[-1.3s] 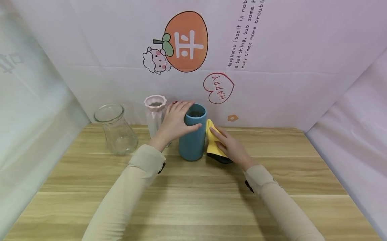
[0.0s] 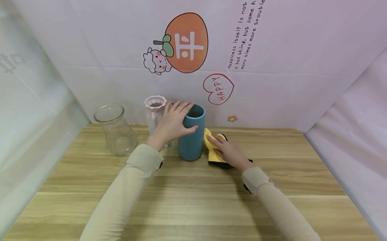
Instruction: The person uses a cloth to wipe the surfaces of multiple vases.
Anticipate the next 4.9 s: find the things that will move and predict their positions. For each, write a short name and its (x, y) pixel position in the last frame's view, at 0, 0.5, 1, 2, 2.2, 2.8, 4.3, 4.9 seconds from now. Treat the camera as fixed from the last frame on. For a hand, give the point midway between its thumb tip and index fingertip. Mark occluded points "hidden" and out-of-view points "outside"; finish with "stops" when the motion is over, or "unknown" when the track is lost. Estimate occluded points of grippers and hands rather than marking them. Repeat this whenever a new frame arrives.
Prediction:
yellow cloth with dark edge: (216, 149) (215, 143) (212, 127) (216, 147) (216, 140) (210, 127) (210, 129) (212, 146)
right hand: (214, 144) (215, 135) (214, 119) (215, 141) (217, 132) (211, 120) (211, 121) (211, 138)

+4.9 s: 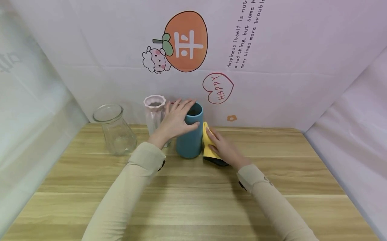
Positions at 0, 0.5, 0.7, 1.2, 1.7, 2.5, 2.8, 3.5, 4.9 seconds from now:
yellow cloth with dark edge: (212, 146) (214, 147) (214, 139) (209, 127) (208, 133) (213, 146) (211, 130) (208, 140) (209, 124)
right hand: (211, 138) (213, 139) (214, 129) (212, 117) (211, 123) (213, 136) (215, 120) (209, 128) (211, 112)

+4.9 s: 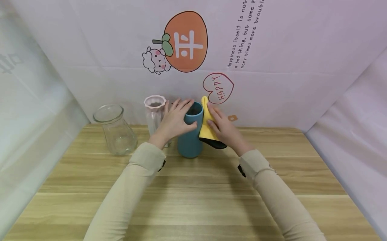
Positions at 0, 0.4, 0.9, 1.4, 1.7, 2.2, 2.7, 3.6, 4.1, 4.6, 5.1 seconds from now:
blue vase: (190, 133) (190, 132) (191, 132) (191, 131) (190, 131) (190, 131) (191, 130) (192, 129) (192, 126) (192, 124) (192, 123)
yellow cloth with dark edge: (209, 125) (209, 138) (211, 143) (211, 127) (209, 125) (209, 133) (212, 139) (213, 137) (215, 135) stops
right hand: (211, 113) (209, 125) (210, 132) (214, 117) (210, 116) (210, 124) (212, 131) (215, 129) (218, 127) stops

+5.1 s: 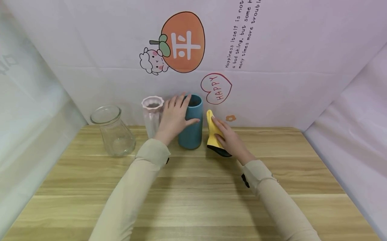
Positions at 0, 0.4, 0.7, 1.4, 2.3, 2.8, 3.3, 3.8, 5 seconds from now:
white ribbed vase: (153, 122) (153, 122) (153, 122) (158, 126) (160, 127) (162, 129) (167, 132) (170, 135) (178, 142)
yellow cloth with dark edge: (215, 135) (215, 135) (214, 135) (213, 135) (214, 134) (213, 134) (212, 133) (211, 133) (200, 137)
left hand: (198, 107) (172, 96) (164, 101) (162, 104) (164, 105) (168, 107) (171, 112) (175, 117) (185, 120)
right hand: (217, 126) (217, 126) (216, 126) (213, 128) (215, 126) (214, 126) (213, 125) (211, 125) (200, 130)

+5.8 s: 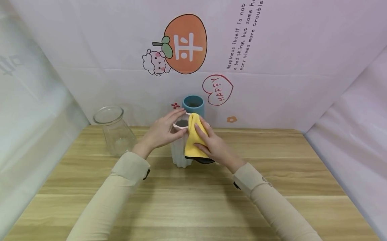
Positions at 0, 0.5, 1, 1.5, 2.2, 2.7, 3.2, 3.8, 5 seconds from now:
yellow cloth with dark edge: (197, 140) (198, 146) (203, 153) (207, 160) (206, 156) (201, 140) (200, 149) (209, 159) (197, 143)
right hand: (199, 136) (199, 142) (202, 150) (204, 158) (205, 151) (204, 132) (202, 144) (206, 154) (199, 134)

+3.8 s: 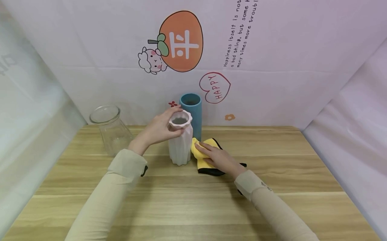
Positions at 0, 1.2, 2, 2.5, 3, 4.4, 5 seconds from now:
yellow cloth with dark edge: (207, 157) (194, 142) (200, 152) (198, 136) (199, 147) (198, 141) (202, 153)
right hand: (204, 153) (196, 132) (200, 145) (201, 128) (200, 141) (199, 133) (201, 146)

